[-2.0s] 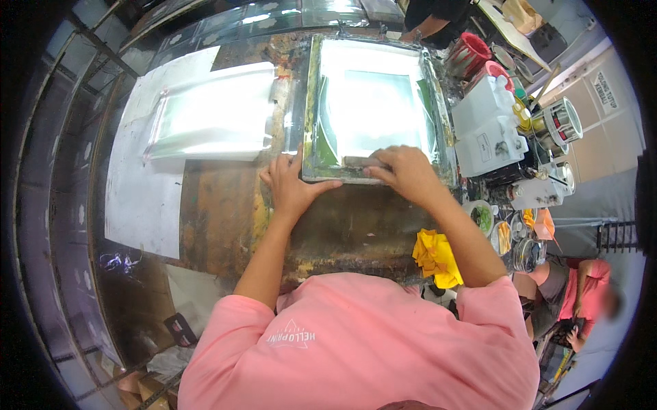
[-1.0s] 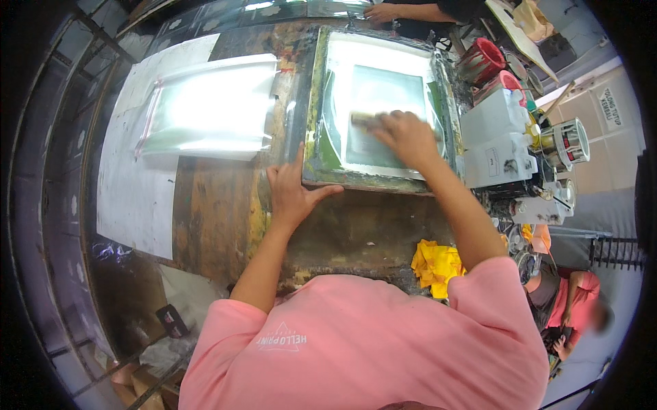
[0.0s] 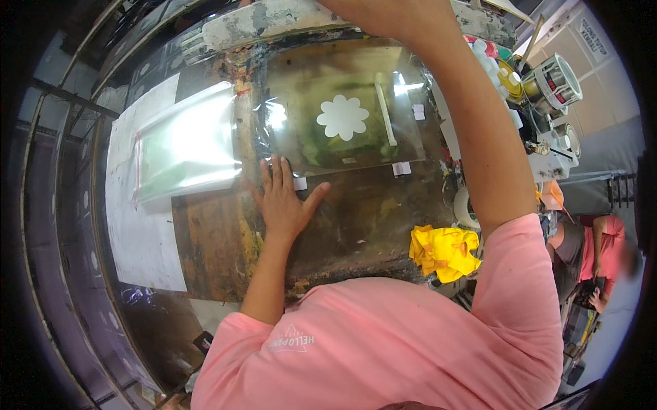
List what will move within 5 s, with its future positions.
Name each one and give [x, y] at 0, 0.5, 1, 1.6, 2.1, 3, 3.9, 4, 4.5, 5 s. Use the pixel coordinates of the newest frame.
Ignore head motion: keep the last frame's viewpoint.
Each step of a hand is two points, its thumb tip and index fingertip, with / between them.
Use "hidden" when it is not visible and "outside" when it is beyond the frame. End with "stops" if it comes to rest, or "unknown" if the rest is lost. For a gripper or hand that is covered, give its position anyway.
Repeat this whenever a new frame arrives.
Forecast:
wooden squeegee: hidden hidden outside outside hidden hidden [364, 163] [365, 170] [342, 58] [365, 131]
screen printing frame: [339, 12] [339, 15] [316, 21] [322, 35] [334, 20] [335, 34] [344, 108] [344, 108] [346, 106] [341, 103]
clear plastic sheet: [341, 119] [274, 110] [159, 150] [160, 122] [165, 81] hidden hidden hidden hidden hidden
clear plastic sheet: hidden hidden hidden [181, 148] [286, 123] [341, 126] hidden hidden hidden hidden
left hand: [322, 187]/[282, 157] [211, 136]/[194, 124] [170, 158]/[146, 155] [213, 160]/[212, 157] [321, 147]/[306, 138] [410, 195]/[385, 143] [319, 194]/[275, 163] [322, 198]/[280, 167] [323, 201]/[272, 161] [323, 196]/[274, 159]
right hand: outside outside outside [312, 2]/outside outside outside [347, 179]/[357, 167] [348, 183]/[356, 168] [323, 65]/[334, 57] [342, 145]/[356, 129]

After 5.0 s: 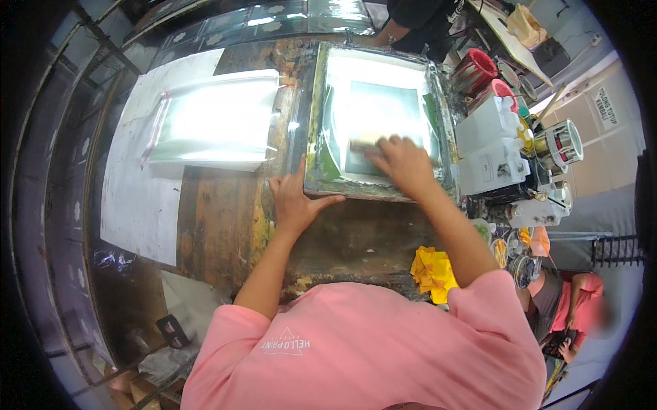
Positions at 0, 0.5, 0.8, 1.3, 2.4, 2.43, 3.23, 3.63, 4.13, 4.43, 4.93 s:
wooden squeegee: [393, 152] [427, 104] [429, 48] [438, 18] [428, 42] [429, 40] hidden hidden hidden hidden [432, 50]
screen printing frame: [379, 121] [401, 106] [410, 71] [415, 44] [401, 66] [402, 65] [405, 46] [406, 52] [408, 58] [407, 55] [400, 70]
clear plastic sheet: hidden [381, 154] [373, 136] [363, 115] hidden hidden [281, 37] hidden hidden hidden hidden
clear plastic sheet: hidden hidden hidden hidden [211, 132] [211, 129] [369, 136] [375, 138] [376, 141] [372, 139] [378, 155]
left hand: [340, 202]/[303, 156] [343, 146]/[292, 106] [339, 195]/[303, 158] [294, 125]/[274, 108] [269, 136]/[266, 129] [272, 132]/[269, 125] [416, 216]/[404, 160] [422, 211]/[402, 154] [423, 213]/[400, 162] [423, 213]/[403, 171] [373, 144]/[348, 114]
right hand: [370, 159]/[384, 149] [394, 100]/[414, 94] [404, 39]/[432, 49] [410, 9]/[434, 28] [405, 38]/[427, 35] [404, 36]/[426, 33] outside/[430, 11] outside/[427, 1] outside/[428, 9] outside/[431, 11] [403, 43]/[428, 42]

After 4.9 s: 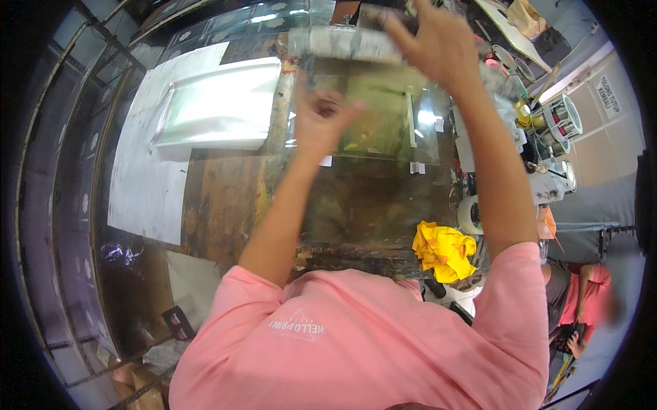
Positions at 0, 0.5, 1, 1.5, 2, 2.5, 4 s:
wooden squeegee: [416, 25] [386, 161] [381, 63] [391, 136] [411, 73] [422, 2] [410, 2]
screen printing frame: [388, 45] [378, 104] [379, 105] [378, 101] [397, 72] [415, 32] [397, 27]
clear plastic sheet: [361, 113] [361, 113] [361, 113] [361, 113] [361, 113] [389, 100] [278, 1]
left hand: [367, 114]/[345, 91] [338, 181]/[306, 141] [342, 183]/[304, 135] [339, 176]/[302, 135] [334, 130]/[290, 94] [340, 131]/[314, 107] [284, 111]/[279, 114]
right hand: [388, 20]/[413, 19] [367, 168]/[376, 156] [367, 67]/[374, 64] [367, 140]/[381, 130] [376, 71]/[401, 67] outside outside/[414, 6]

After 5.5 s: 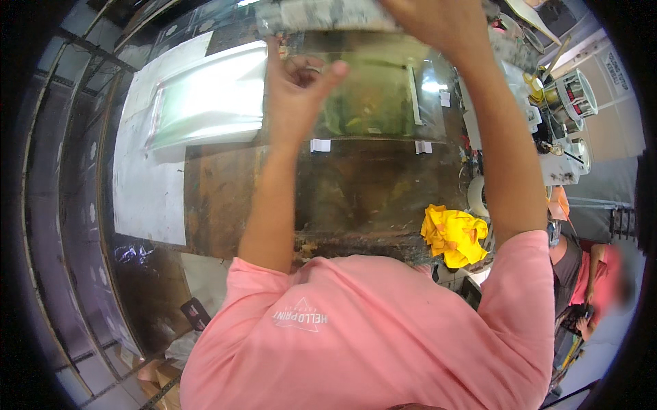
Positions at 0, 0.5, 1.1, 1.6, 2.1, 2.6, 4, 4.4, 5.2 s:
wooden squeegee: hidden [389, 143] [375, 28] [392, 127] [410, 30] hidden outside hidden hidden
screen printing frame: [375, 15] [375, 81] [376, 81] [377, 78] [391, 45] outside [372, 0] outside [376, 6]
clear plastic sheet: [359, 92] [359, 92] [359, 92] [359, 92] [359, 92] [376, 79] [215, 22] [215, 22] hidden
clear plastic sheet: hidden hidden hidden hidden hidden hidden [203, 99] [256, 89] [374, 95]
left hand: [351, 74]/[320, 53] [339, 165]/[303, 130] [344, 169]/[299, 123] [342, 162]/[300, 121] [339, 117]/[281, 77] [340, 108]/[312, 83] [224, 108]/[223, 109] [295, 94]/[285, 102] [429, 172]/[413, 118]
right hand: outside [368, 150]/[379, 138] [357, 38]/[368, 33] [372, 131]/[386, 120] [371, 29]/[396, 22] outside outside outside outside

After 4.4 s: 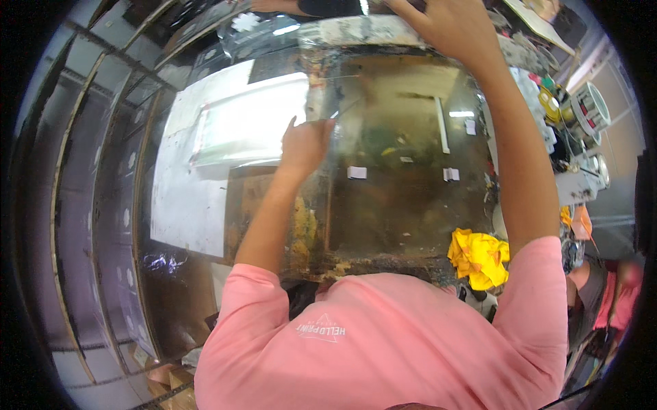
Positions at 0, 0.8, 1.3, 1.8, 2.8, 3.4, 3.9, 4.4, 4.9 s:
wooden squeegee: hidden hidden hidden [420, 164] [416, 100] [432, 95] [428, 46] outside [420, 6]
screen printing frame: [406, 31] [402, 44] [396, 43] [406, 112] [408, 111] [408, 90] [397, 21] [394, 21] [395, 30]
clear plastic sheet: [300, 118] [404, 126] [396, 132] [396, 132] [396, 132] [396, 132] [401, 120] [328, 99] [235, 115]
left hand: [334, 124]/[325, 131] [456, 198]/[441, 146] [424, 137]/[385, 99] [376, 188]/[341, 155] [378, 193]/[339, 150] [370, 141]/[320, 108] [383, 167]/[348, 139] [266, 119]/[255, 104] [279, 143]/[260, 129]
right hand: outside/[425, 13] outside outside/[425, 8] [404, 168]/[414, 159] [400, 110]/[407, 100] [407, 104]/[424, 93] outside/[419, 1] outside/[430, 7] [401, 1]/[425, 2]

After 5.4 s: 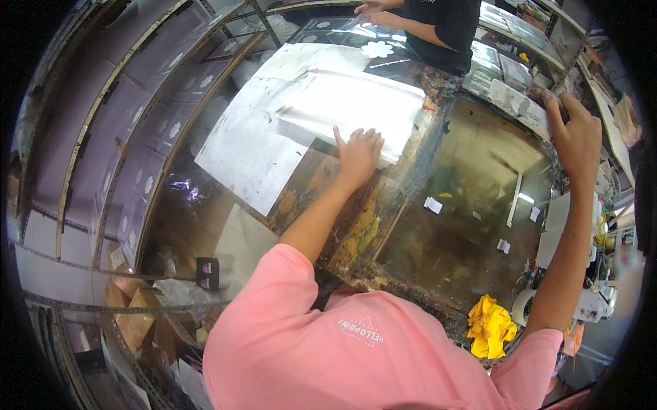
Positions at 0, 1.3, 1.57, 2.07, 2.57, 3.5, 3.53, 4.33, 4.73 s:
wooden squeegee: [560, 109] hidden hidden [507, 202] [495, 192] [491, 222] [494, 219] [560, 94] [557, 100]
screen printing frame: [526, 111] [534, 124] [534, 125] [503, 170] [491, 175] [498, 176] [500, 177] [540, 104] [530, 109]
clear plastic sheet: [351, 115] [481, 186] [482, 186] hidden hidden hidden hidden [487, 179] [435, 134]
left hand: [380, 139]/[377, 133] [493, 275]/[505, 221] [496, 268]/[507, 216] [455, 209]/[437, 166] [432, 230]/[422, 184] [440, 223]/[426, 175] [442, 222]/[427, 174] [466, 202]/[449, 162] [378, 123]/[367, 102]
right hand: [547, 97]/[560, 102] [548, 74]/[560, 99] [547, 74]/[561, 95] [490, 198]/[498, 196] [476, 191]/[486, 187] [474, 218]/[488, 214] [477, 215]/[490, 211] [552, 81]/[562, 100] [548, 92]/[558, 97]

